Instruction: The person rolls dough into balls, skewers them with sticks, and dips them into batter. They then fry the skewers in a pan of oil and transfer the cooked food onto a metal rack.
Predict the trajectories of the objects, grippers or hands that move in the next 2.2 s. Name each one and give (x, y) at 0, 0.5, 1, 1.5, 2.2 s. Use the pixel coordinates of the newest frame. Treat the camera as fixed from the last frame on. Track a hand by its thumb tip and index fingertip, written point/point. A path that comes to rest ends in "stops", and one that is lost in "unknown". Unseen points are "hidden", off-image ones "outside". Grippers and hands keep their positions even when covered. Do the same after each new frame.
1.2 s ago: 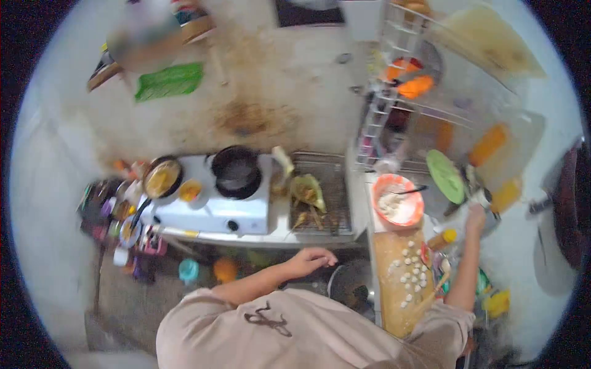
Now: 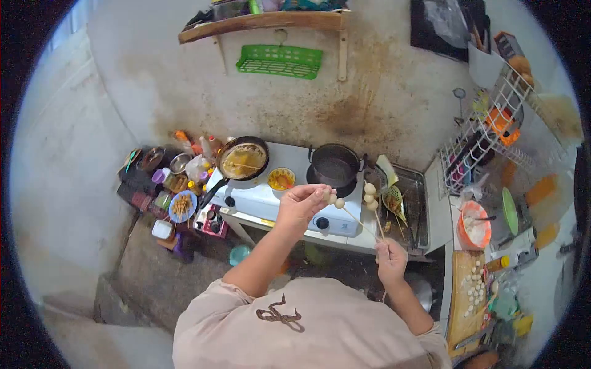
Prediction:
wooden skewer with dough balls: (351, 215) (279, 238) (201, 235) (213, 210) (234, 176)
wooden skewer with dough balls: (375, 212) (288, 235) (243, 155) (232, 152) (232, 152)
left hand: (316, 188)/(323, 185) (303, 247)/(310, 250) (212, 237)/(219, 239) (222, 211)/(228, 214) (243, 201)/(245, 199)
right hand: (380, 245)/(377, 248) (326, 256)/(322, 256) (261, 162)/(262, 161) (230, 204)/(232, 208) (252, 186)/(255, 186)

